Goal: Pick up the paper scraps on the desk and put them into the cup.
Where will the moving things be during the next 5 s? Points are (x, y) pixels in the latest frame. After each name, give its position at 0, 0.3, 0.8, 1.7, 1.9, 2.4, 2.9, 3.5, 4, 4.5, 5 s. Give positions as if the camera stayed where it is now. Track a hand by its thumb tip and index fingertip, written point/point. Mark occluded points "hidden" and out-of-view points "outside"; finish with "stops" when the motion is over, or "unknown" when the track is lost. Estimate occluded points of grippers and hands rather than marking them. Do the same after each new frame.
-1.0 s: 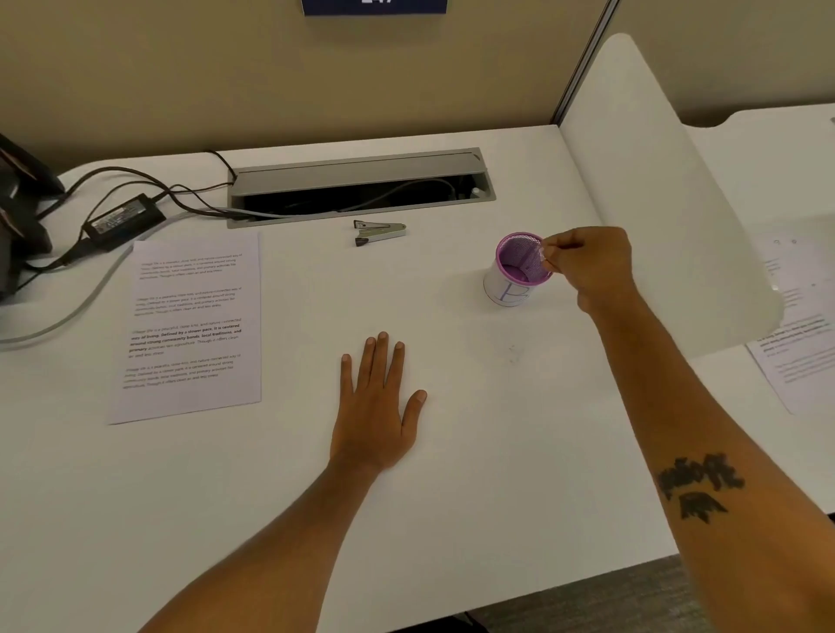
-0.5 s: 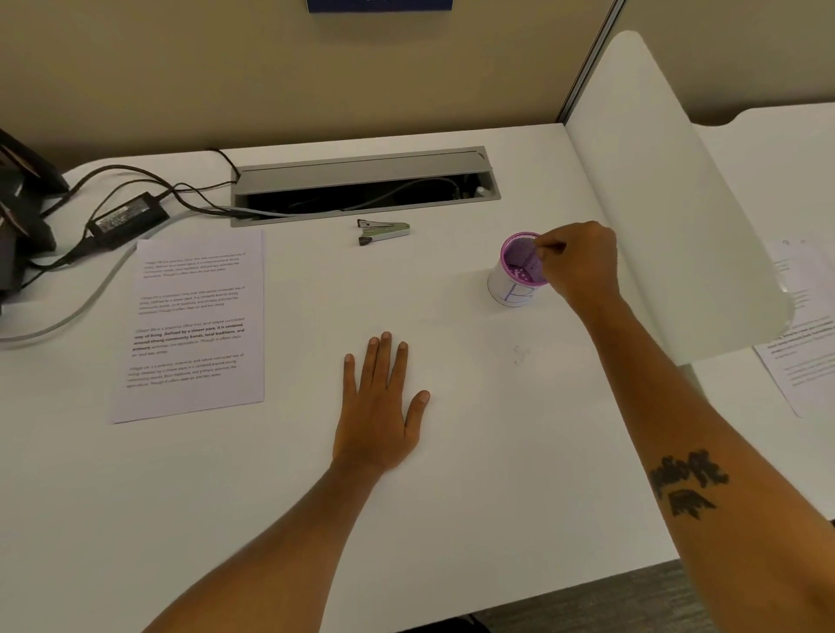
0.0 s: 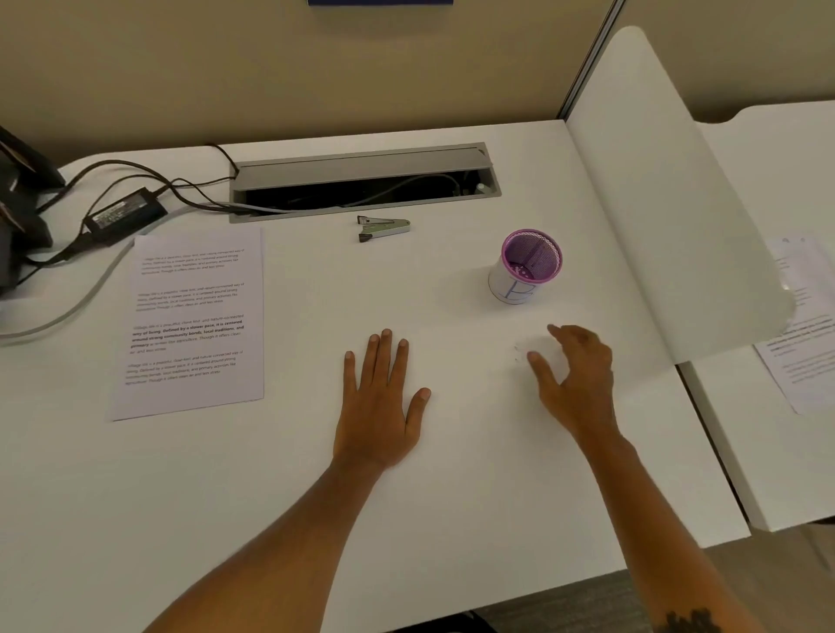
right hand: (532, 357)/(550, 332) (508, 379)/(529, 338) (488, 371)/(531, 341) (519, 374)/(535, 334) (517, 373)/(534, 335) (519, 367)/(535, 334) (511, 346)/(513, 340) (523, 337)/(519, 344) (549, 325)/(538, 338) (543, 249)/(545, 258) (555, 254)/(552, 248)

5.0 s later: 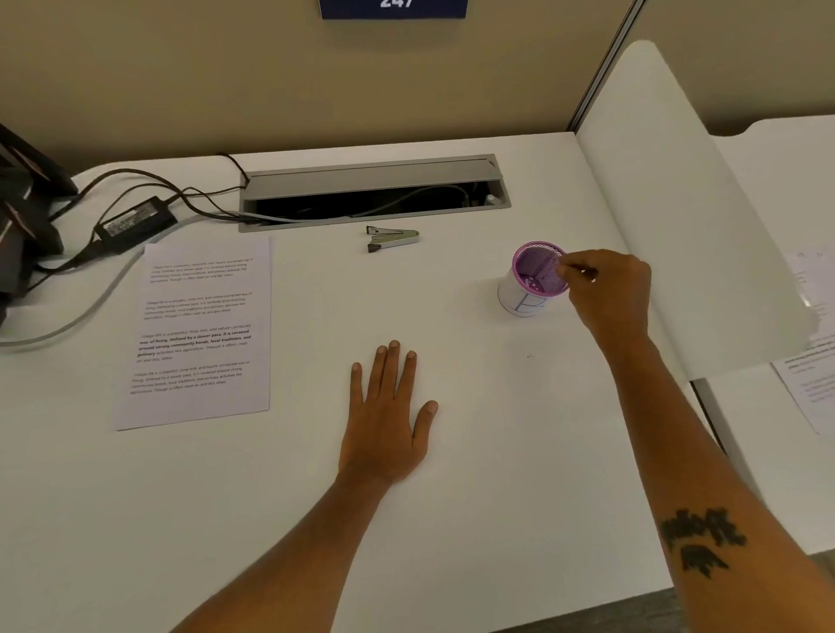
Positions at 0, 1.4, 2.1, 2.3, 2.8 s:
right hand: (567, 267)/(564, 261) (528, 354)/(530, 355) (553, 343)/(548, 354) (575, 299)/(578, 330) (557, 259)/(556, 257)

